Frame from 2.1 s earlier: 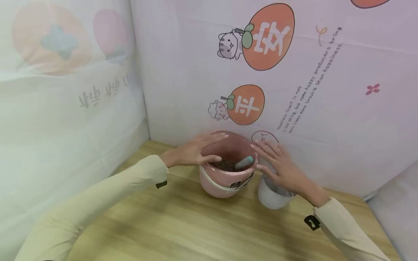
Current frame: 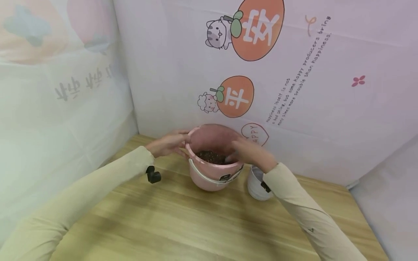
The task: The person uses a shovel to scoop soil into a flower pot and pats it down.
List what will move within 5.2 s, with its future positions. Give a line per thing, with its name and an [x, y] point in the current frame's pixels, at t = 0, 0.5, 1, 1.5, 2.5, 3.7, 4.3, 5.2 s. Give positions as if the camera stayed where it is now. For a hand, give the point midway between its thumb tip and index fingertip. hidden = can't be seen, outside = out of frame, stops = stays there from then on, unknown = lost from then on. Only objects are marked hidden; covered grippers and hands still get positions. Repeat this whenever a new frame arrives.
small blue garden shovel with gray handle: [229, 159] [228, 158] [227, 158] [225, 154] [223, 151] [227, 144] [233, 141] [252, 140]

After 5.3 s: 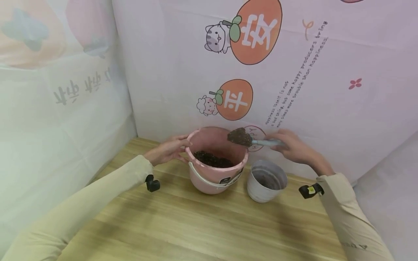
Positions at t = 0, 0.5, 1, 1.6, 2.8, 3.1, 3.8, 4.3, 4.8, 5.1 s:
small blue garden shovel with gray handle: [255, 141] [270, 143] [285, 150] [291, 166] [276, 177] [276, 178] [282, 172] [288, 160] [284, 148] [279, 140]
right hand: [272, 145] [287, 147] [302, 153] [307, 167] [289, 174] [288, 174] [298, 170] [310, 161] [309, 149] [304, 143]

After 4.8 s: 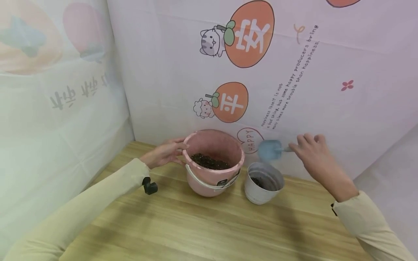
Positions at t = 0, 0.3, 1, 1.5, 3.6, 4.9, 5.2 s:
small blue garden shovel with gray handle: [280, 149] [274, 141] [260, 133] [245, 136] [217, 159] [209, 160] [209, 159]
right hand: [303, 149] [299, 144] [283, 134] [263, 136] [228, 156] [218, 160] [218, 159]

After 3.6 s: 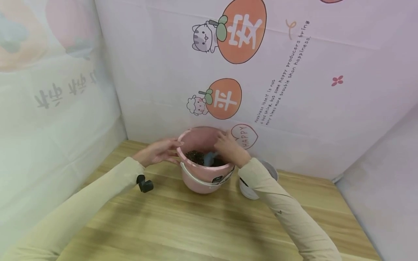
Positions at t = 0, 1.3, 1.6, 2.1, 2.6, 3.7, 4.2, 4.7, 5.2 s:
small blue garden shovel with gray handle: [211, 157] [203, 157] [203, 157] [203, 155] [209, 150] [216, 143] [223, 142] [233, 141] [245, 140]
right hand: [222, 153] [213, 157] [213, 156] [212, 156] [218, 153] [228, 145] [237, 143] [248, 142] [261, 142]

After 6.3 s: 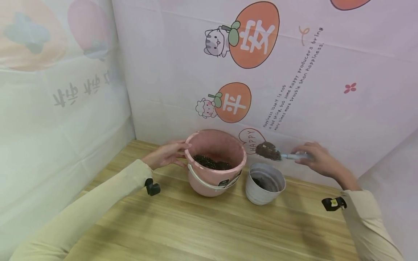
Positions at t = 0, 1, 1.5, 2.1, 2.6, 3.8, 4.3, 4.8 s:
small blue garden shovel with gray handle: [283, 156] [288, 167] [287, 162] [280, 145] [260, 142] [228, 151] [223, 158] [216, 158]
right hand: [298, 159] [305, 165] [304, 161] [299, 145] [281, 141] [238, 148] [231, 149] [225, 155]

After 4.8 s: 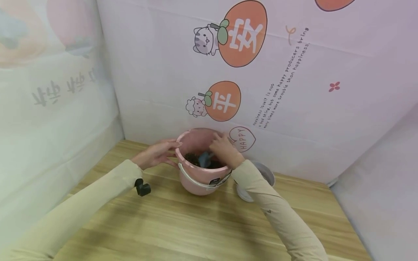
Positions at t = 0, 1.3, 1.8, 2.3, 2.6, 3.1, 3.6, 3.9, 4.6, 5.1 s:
small blue garden shovel with gray handle: [207, 157] [201, 159] [201, 159] [202, 158] [202, 157] [207, 153] [208, 148] [211, 147] [223, 141] [234, 140]
right hand: [216, 154] [211, 158] [211, 159] [213, 160] [214, 159] [221, 152] [222, 150] [225, 148] [237, 143] [248, 142]

